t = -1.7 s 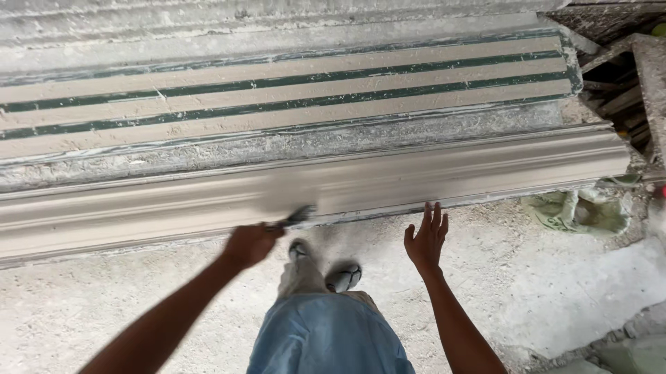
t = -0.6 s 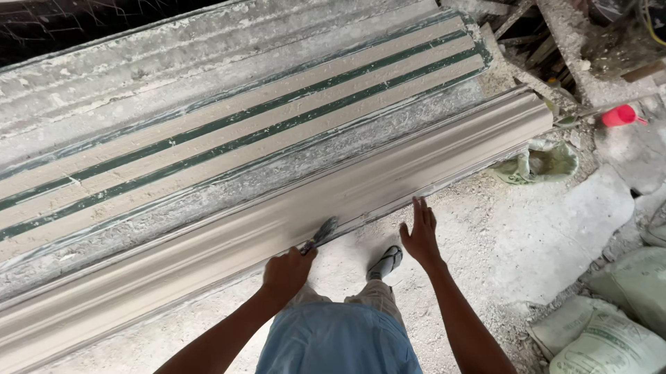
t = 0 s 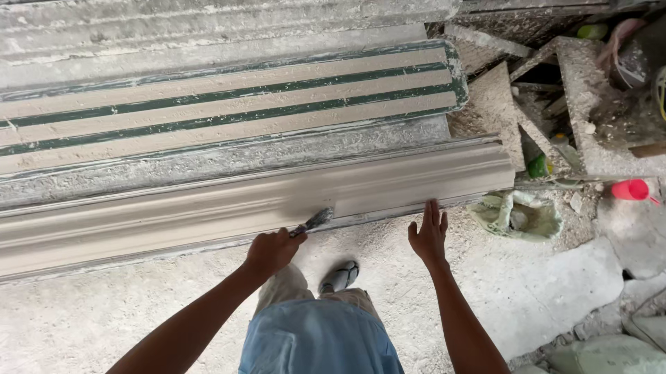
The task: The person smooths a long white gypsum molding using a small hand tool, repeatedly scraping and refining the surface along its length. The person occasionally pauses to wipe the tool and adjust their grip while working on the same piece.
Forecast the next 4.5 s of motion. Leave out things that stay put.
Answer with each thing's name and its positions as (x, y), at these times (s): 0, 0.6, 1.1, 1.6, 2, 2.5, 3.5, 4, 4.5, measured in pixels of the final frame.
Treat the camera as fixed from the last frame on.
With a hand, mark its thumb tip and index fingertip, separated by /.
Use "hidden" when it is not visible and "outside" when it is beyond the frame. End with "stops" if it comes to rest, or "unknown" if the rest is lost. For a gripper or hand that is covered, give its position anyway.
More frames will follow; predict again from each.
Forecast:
small metal scraper with purple handle: (310, 223) (343, 223) (354, 224) (443, 204) (456, 202) (474, 210) (308, 249) (174, 343) outside
left hand: (298, 243)/(305, 235) (333, 244)/(338, 235) (342, 244)/(348, 235) (437, 223)/(431, 222) (450, 220)/(442, 222) (471, 227)/(466, 225) (322, 268)/(303, 259) (193, 351)/(183, 352) outside/(127, 370)
right hand: (412, 220)/(429, 196) (418, 225)/(428, 203) (421, 233)/(434, 208) (479, 221)/(492, 203) (481, 207)/(496, 190) (487, 206)/(489, 191) (449, 160)/(440, 168) (254, 232)/(246, 227) (114, 279)/(120, 279)

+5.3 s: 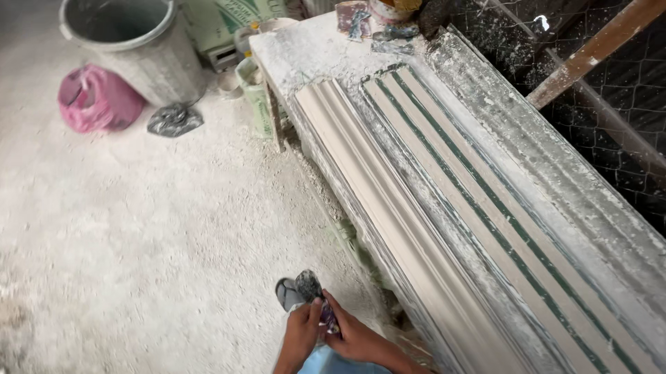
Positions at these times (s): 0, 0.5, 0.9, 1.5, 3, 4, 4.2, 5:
small metal scraper with purple handle: (316, 299) (325, 201) (355, 147) (344, 136) (372, 160) (349, 129) (351, 124) (364, 173)
left hand: (318, 300)/(323, 316) (319, 199)/(316, 202) (340, 148)/(350, 129) (333, 149)/(340, 138) (331, 144)/(332, 123) (336, 123)/(344, 126) (339, 119)/(347, 127) (345, 163)/(360, 165)
right hand: (321, 331)/(325, 286) (328, 222)/(335, 199) (355, 161)/(362, 152) (343, 144)/(348, 139) (370, 163)/(367, 169) (376, 213)/(387, 213) (401, 271)/(429, 285) (403, 265)/(427, 292)

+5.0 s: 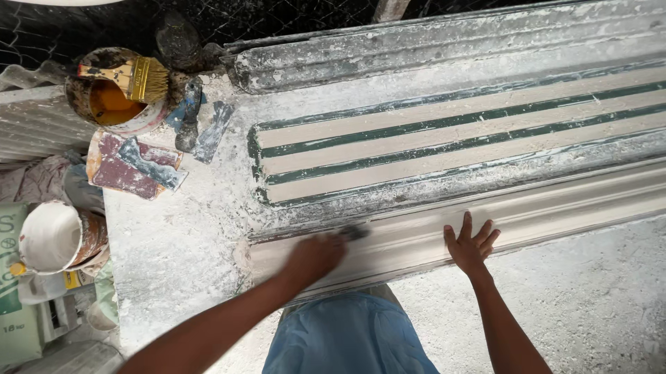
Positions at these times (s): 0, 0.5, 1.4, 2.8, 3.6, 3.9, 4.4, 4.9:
small metal scraper with purple handle: (348, 235) (335, 236) (432, 204) (473, 202) (443, 204) (476, 194) (415, 212) (438, 202)
left hand: (327, 252)/(336, 236) (318, 249)/(322, 244) (419, 214)/(422, 201) (457, 214)/(468, 205) (424, 215)/(428, 205) (465, 200)/(466, 192) (396, 221)/(419, 208) (410, 216)/(428, 198)
right hand: (442, 225)/(466, 209) (435, 230)/(465, 209) (432, 231)/(464, 214) (498, 222)/(525, 191) (496, 221)/(524, 194) (491, 223)/(520, 195) (558, 198)/(574, 180) (557, 200)/(567, 183)

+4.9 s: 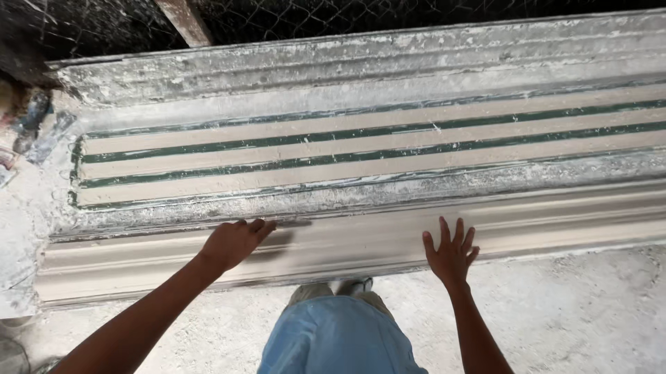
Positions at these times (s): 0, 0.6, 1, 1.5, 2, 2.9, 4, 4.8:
small metal scraper with purple handle: (283, 224) (294, 230) (320, 217) (304, 220) (300, 222) (312, 221) (344, 219) (331, 221)
left hand: (246, 236)/(269, 219) (270, 252)/(292, 235) (306, 221)/(310, 219) (288, 226)/(301, 219) (291, 225)/(296, 215) (289, 227)/(305, 217) (320, 229)/(342, 217) (307, 229)/(325, 219)
right hand: (423, 234)/(442, 217) (448, 224)/(460, 216) (449, 224)/(460, 214) (448, 228)/(460, 218) (449, 233)/(458, 220) stops

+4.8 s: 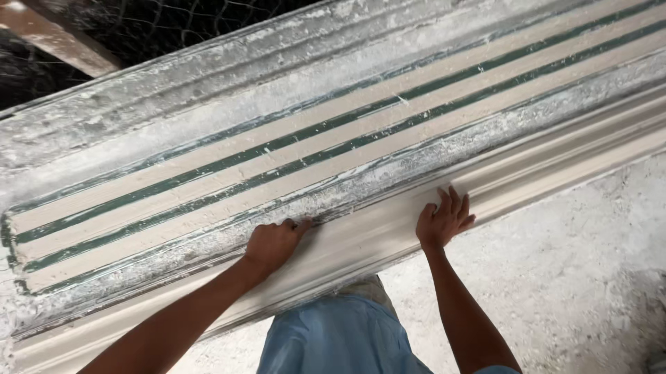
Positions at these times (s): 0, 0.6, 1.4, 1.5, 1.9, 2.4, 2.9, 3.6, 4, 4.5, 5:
small metal scraper with purple handle: (313, 221) (376, 207) (406, 184) (384, 191) (397, 189) (340, 204) (463, 158) (468, 159) (408, 191) (467, 161) (559, 121)
left hand: (291, 237)/(307, 221) (368, 218)/(373, 200) (390, 200)/(396, 180) (368, 212)/(377, 191) (384, 201)/(394, 183) (324, 216)/(341, 195) (460, 174)/(463, 155) (465, 175)/(469, 157) (390, 209)/(406, 190) (459, 169)/(464, 155) (547, 136)/(554, 112)
right hand: (433, 203)/(440, 188) (434, 202)/(440, 186) (435, 203)/(440, 188) (434, 203)/(438, 187) (425, 204)/(448, 187) (508, 171)/(528, 155) (508, 166)/(531, 150) (506, 167)/(525, 147) (497, 173)/(514, 155) (556, 155)/(573, 130) (564, 150)/(581, 122)

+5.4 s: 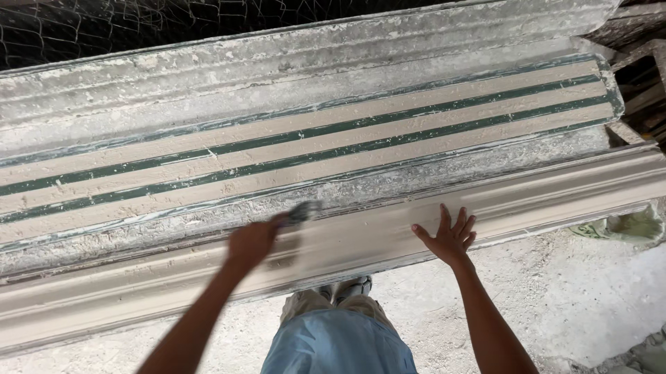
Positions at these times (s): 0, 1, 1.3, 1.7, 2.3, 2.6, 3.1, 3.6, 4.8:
small metal scraper with purple handle: (292, 216) (426, 205) (376, 209) (422, 204) (301, 218) (433, 196) (319, 218) (431, 190) (466, 185)
left hand: (284, 225)/(287, 213) (411, 222)/(408, 211) (366, 223)/(360, 211) (408, 215)/(406, 202) (294, 227)/(295, 220) (426, 206)/(424, 195) (307, 224)/(307, 208) (431, 193)/(427, 186) (451, 199)/(452, 184)
right hand: (412, 229)/(444, 203) (402, 234)/(440, 210) (467, 214)/(493, 194) (474, 211)/(504, 186) (479, 214)/(508, 189) (486, 212)/(514, 187) (481, 216)/(510, 192) (506, 202)/(525, 180) (530, 206)/(568, 181)

